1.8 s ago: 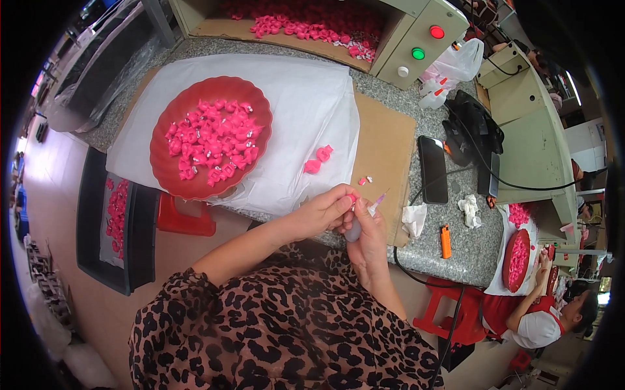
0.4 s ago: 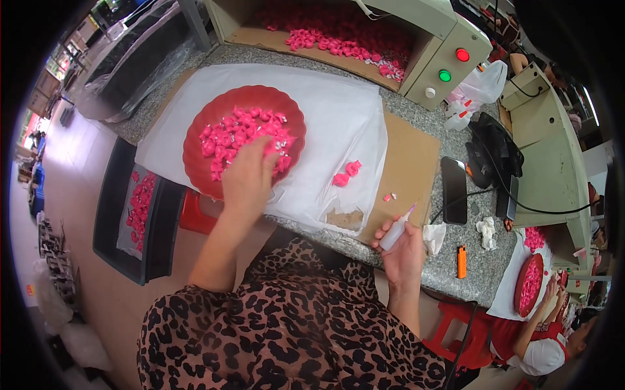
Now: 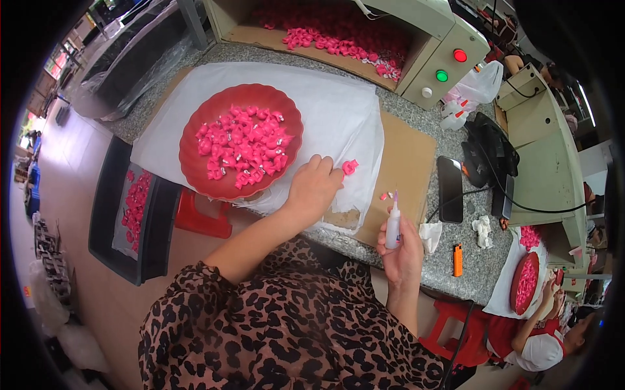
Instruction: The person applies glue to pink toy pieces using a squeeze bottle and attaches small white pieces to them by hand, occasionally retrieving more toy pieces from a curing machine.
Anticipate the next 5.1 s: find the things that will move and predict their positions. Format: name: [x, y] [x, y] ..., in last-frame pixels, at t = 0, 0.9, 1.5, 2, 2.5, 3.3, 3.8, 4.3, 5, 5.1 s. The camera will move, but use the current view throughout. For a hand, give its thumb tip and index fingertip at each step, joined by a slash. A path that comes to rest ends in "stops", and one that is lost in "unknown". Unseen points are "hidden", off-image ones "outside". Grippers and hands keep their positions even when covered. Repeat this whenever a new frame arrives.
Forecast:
glue squeeze bottle: [393, 229] [403, 233] [394, 232] [393, 232] [392, 231] [412, 223] stops
pink toy piece: [345, 185] [356, 197] [357, 199] [356, 198] [355, 198] [358, 204] [358, 207] stops
left hand: [341, 188]/[341, 173] [361, 206]/[361, 196] [360, 207]/[360, 198] [360, 206]/[360, 197] [361, 206]/[360, 197] [358, 210]/[369, 196] [357, 213]/[369, 197] stops
right hand: [404, 220]/[394, 214] [401, 231]/[407, 225] [389, 231]/[398, 227] [389, 231]/[399, 226] [386, 231]/[396, 227] [412, 220]/[416, 216] [401, 219]/[407, 214] stops

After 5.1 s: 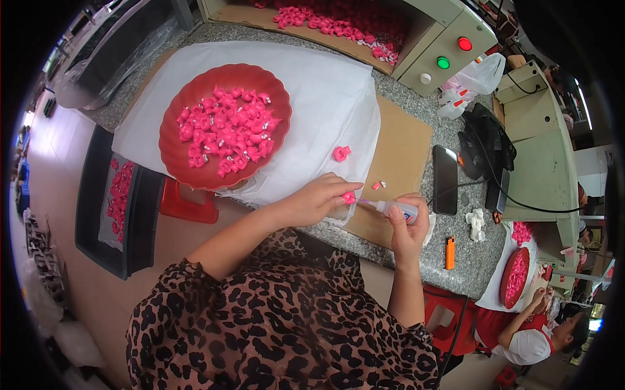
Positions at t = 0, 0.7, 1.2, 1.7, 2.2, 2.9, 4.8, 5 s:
glue squeeze bottle: [400, 212] [396, 218] [391, 221] [407, 214] [450, 247] [449, 252] [423, 225] [445, 231]
pink toy piece: [349, 198] [347, 192] [345, 190] [342, 187] [357, 198] [360, 204] [356, 200] [357, 199]
crumpled white tissue: [431, 228] [431, 228] [431, 228] [431, 228] [431, 228] [433, 239] [388, 233] [420, 229]
left hand: [347, 205]/[361, 188] [345, 200]/[356, 184] [347, 202]/[346, 188] [345, 199]/[344, 186] [360, 211]/[359, 197] [362, 215]/[361, 204] [359, 212]/[357, 199] [360, 211]/[358, 199]
right hand: [394, 210]/[400, 204] [390, 216]/[398, 212] [388, 218]/[393, 215] [410, 217]/[410, 210] [436, 243]/[448, 240] [435, 244]/[438, 242] [405, 220]/[403, 220] [435, 224]/[440, 225]

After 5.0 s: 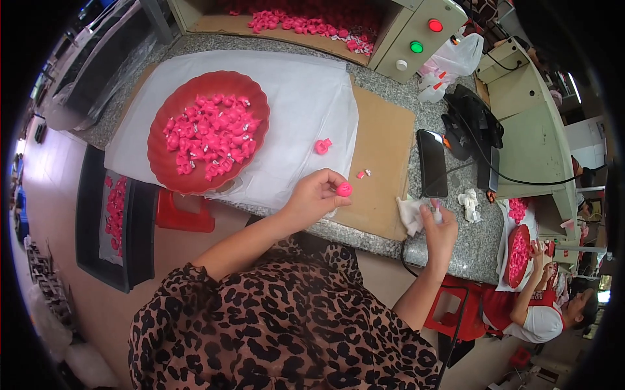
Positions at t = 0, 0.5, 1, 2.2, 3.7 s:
glue squeeze bottle: [437, 214] [379, 180] [376, 203] [368, 214] [359, 215]
small white and pink piece: [360, 175] [355, 185] [349, 196] [351, 197] hidden
left hand: [348, 202]/[345, 190] [338, 198]/[335, 194] [339, 194]/[345, 188] [348, 196]/[360, 190] [348, 193]/[356, 199]
right hand: [427, 208]/[432, 209] [366, 174]/[374, 180] [358, 197]/[357, 198] [358, 198]/[352, 192] [360, 192]/[350, 200]

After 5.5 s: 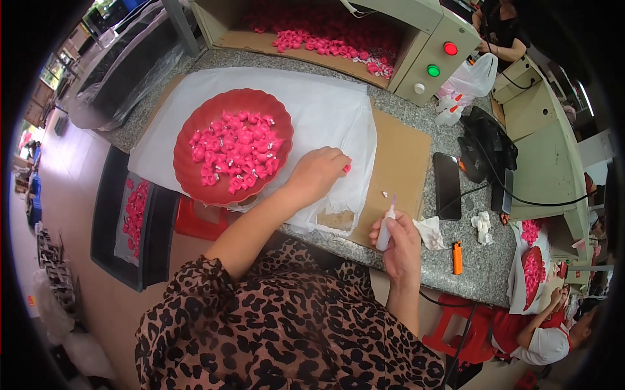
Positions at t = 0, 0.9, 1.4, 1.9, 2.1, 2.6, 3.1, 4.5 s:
glue squeeze bottle: [386, 231] [410, 227] [396, 234] [395, 234] [394, 235] [398, 234] [409, 225] [408, 221]
pink toy piece: [346, 168] [357, 202] [355, 201] [355, 201] [355, 200] [355, 201] [357, 204] [358, 208]
left hand: [344, 175]/[350, 164] [361, 211]/[364, 201] stops
right hand: [394, 219]/[389, 218] [411, 224]/[413, 217] [391, 231]/[400, 227] [390, 232]/[400, 227] [388, 233]/[398, 229] [393, 231]/[402, 227] [403, 222]/[409, 216] [404, 218]/[407, 213]

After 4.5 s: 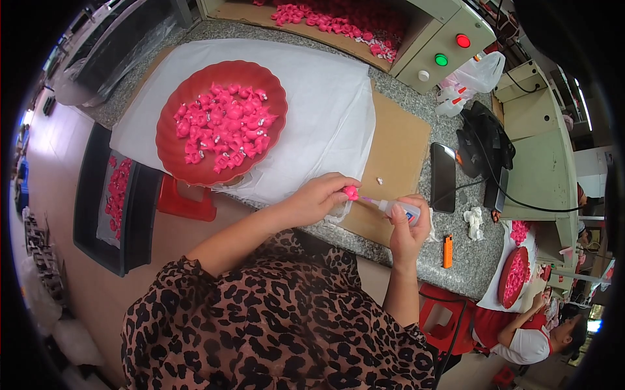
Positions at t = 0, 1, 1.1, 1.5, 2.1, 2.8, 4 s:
glue squeeze bottle: [402, 211] [398, 216] [398, 217] [392, 220] [393, 222] [402, 206] [389, 197]
pink toy piece: [351, 193] [349, 189] [349, 188] [344, 187] [343, 187] [340, 184] [343, 189]
left hand: [349, 198]/[359, 186] [349, 198]/[354, 187] [348, 198]/[353, 187] [348, 199]/[347, 185] [347, 198]/[343, 186] [349, 199]/[340, 188] [348, 190]/[353, 183]
right hand: [398, 207]/[402, 202] [394, 212]/[399, 209] [393, 212]/[398, 209] [387, 216]/[395, 212] [388, 218]/[397, 212] [403, 197]/[401, 196] [376, 188]/[374, 191]

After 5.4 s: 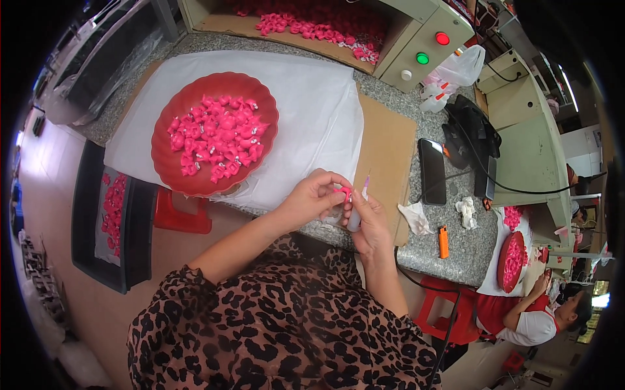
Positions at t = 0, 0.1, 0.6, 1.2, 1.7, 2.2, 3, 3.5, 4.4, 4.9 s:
glue squeeze bottle: [356, 214] [358, 215] [353, 217] [354, 218] [358, 217] [360, 225] [388, 209] [388, 214] stops
pink toy piece: [344, 194] [349, 196] hidden hidden [347, 194] [329, 194] hidden hidden hidden hidden
small white and pink piece: [350, 198] [352, 200] hidden hidden [349, 189] [327, 189] hidden hidden hidden hidden
left hand: [345, 195]/[354, 190] [348, 197]/[357, 195] [347, 194]/[354, 202] [353, 197]/[358, 201] [345, 183]/[355, 197] [329, 174]/[338, 198] [273, 67]/[271, 61] [368, 57]/[367, 49] [370, 48]/[370, 40] [372, 45]/[371, 42]
right hand: [358, 193]/[349, 196] [359, 193]/[351, 197] [354, 195]/[345, 200] [357, 196]/[348, 200] [366, 193]/[350, 196] [363, 201]/[344, 204] [389, 190]/[381, 193] [388, 200]/[381, 204] [382, 210]/[377, 211] [386, 205]/[379, 206]

